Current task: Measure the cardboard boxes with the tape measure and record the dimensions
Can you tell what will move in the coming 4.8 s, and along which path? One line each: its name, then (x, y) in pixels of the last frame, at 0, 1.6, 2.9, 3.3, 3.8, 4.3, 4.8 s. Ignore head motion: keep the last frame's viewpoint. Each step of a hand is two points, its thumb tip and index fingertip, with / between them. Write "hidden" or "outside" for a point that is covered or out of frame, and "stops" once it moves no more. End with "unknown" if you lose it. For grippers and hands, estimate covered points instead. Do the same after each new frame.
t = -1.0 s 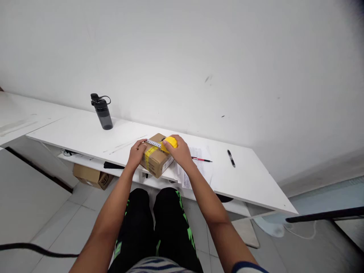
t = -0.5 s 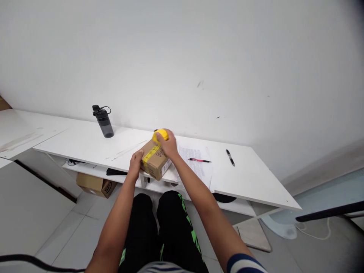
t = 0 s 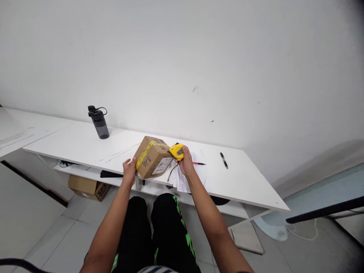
yellow tape measure: (177, 152) (146, 142) (155, 155) (179, 179) (188, 170) stops
red pen: (198, 164) (198, 164) (198, 164) (198, 164) (205, 150) (213, 171) (211, 171)
left hand: (135, 156)/(135, 157) (145, 152)/(141, 145) (148, 150)/(137, 140) (185, 180)/(181, 178) (193, 174)/(186, 171) stops
right hand: (183, 146)/(178, 147) (144, 148)/(149, 142) (150, 162)/(158, 148) (199, 176)/(185, 175) (204, 156)/(203, 158) (203, 165)/(203, 174) (201, 167)/(204, 175)

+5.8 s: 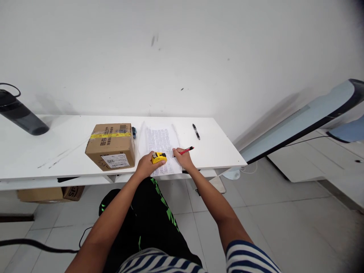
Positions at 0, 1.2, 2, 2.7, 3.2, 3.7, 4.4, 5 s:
small cardboard box with yellow tape and label: (111, 146) (111, 146) (111, 146) (111, 146) (111, 146) (107, 161) (108, 161) (106, 166)
yellow tape measure: (159, 158) (157, 156) (156, 160) (150, 161) (86, 135) (114, 139) (100, 136) (99, 126)
red pen: (184, 152) (184, 147) (178, 154) hidden hidden (160, 149) stops
left hand: (165, 161)/(157, 160) (163, 159)/(156, 158) (164, 166)/(155, 162) (157, 172)/(148, 152) (92, 151)/(77, 143) (92, 154)/(89, 143) (90, 152)/(86, 141) (95, 145)/(72, 134)
right hand: (173, 150)/(177, 157) (173, 148)/(174, 156) (172, 150)/(172, 148) (163, 162)/(158, 146) (86, 139)/(91, 129) (115, 145)/(119, 137) (100, 144)/(101, 133) (92, 130)/(106, 121)

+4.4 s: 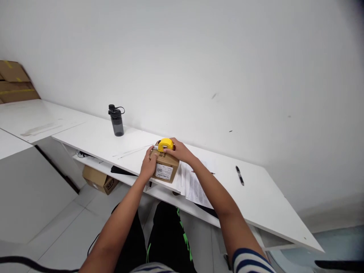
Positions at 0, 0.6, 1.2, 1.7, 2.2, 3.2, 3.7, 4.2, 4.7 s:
small cardboard box with yellow tape and label: (165, 164) (166, 166) (165, 167) (166, 165) (166, 165) (155, 170) (156, 170) (158, 167) (157, 170)
yellow tape measure: (166, 145) (167, 138) (163, 142) (177, 170) (160, 139) (145, 152) (143, 153) (183, 161) (161, 154)
left hand: (154, 153)/(153, 145) (160, 150)/(148, 138) (162, 149)/(163, 144) (160, 149)/(162, 145) (157, 146)/(160, 144) (142, 161)/(137, 155) (144, 163)/(139, 153) stops
right hand: (165, 150)/(166, 143) (163, 140)/(171, 136) (161, 145)/(165, 136) (173, 173)/(181, 160) (157, 142)/(163, 133) (146, 155)/(149, 139) (143, 158)/(145, 146) (182, 166)/(183, 157) (160, 159)/(162, 150)

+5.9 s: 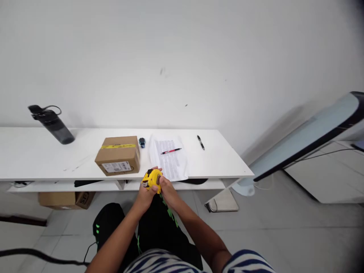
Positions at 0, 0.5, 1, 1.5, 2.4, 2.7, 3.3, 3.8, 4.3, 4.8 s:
yellow tape measure: (152, 180) (167, 163) (163, 159) (163, 159) (163, 159) (163, 159) (163, 160) (162, 159) (160, 160) (155, 173)
red pen: (171, 151) (176, 154) (189, 152) (191, 162) (190, 162) (191, 163) (192, 163) (192, 162) (181, 158) (176, 159)
left hand: (156, 189)/(157, 170) (174, 168)/(166, 157) (170, 163)/(161, 150) (169, 161)/(165, 151) (169, 162)/(165, 151) (168, 162)/(165, 152) (168, 162)/(164, 152) (168, 163)/(162, 150) (167, 164)/(162, 155) (157, 181)/(159, 166)
right hand: (162, 176)/(154, 183) (180, 152)/(179, 150) (179, 147)/(179, 154) (180, 157)/(180, 165) (180, 159)/(180, 166) (180, 159)/(180, 166) (181, 159)/(181, 166) (182, 158)/(183, 166) (181, 159)/(185, 148) (158, 181)/(152, 163)

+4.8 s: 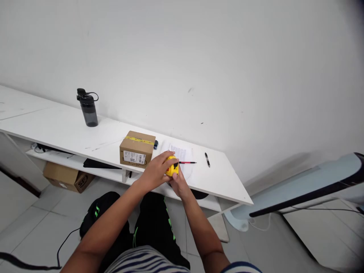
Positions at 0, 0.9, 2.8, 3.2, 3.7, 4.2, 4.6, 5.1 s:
small cardboard box with yellow tape and label: (137, 149) (139, 152) (140, 155) (139, 157) (141, 153) stops
yellow tape measure: (172, 166) (148, 133) (137, 131) (134, 132) (134, 134) (132, 131) (134, 130) (150, 156)
left hand: (172, 173)/(178, 161) (134, 147)/(119, 135) (136, 154)/(119, 150) (129, 137)/(131, 134) (128, 139)/(132, 136) (128, 140)/(129, 133) (128, 139)/(133, 136) (130, 139)/(134, 137)
right hand: (176, 172)/(170, 158) (143, 135)/(148, 133) (134, 132)/(139, 123) (132, 133)/(136, 128) (132, 133)/(131, 129) (129, 132)/(130, 130) (132, 132)/(131, 129) (147, 154)/(146, 148)

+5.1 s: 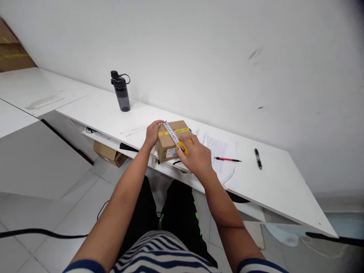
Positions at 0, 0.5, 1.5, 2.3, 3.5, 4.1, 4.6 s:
small cardboard box with yellow tape and label: (172, 140) (172, 140) (172, 140) (172, 140) (172, 140) (172, 140) (162, 145)
yellow tape measure: (183, 148) (182, 135) (171, 117) (163, 129) (196, 127) (170, 124) (171, 118)
left hand: (160, 125)/(164, 123) (159, 124)/(164, 122) (158, 124)/(159, 117) (160, 124)/(161, 125) (162, 123)/(163, 123) (162, 125)/(162, 124) (143, 140)/(140, 137)
right hand: (180, 145)/(179, 138) (179, 134)/(179, 127) (166, 119)/(172, 109) (160, 125)/(158, 121) (200, 130)/(192, 126) (173, 128)/(165, 126) (171, 124)/(169, 94)

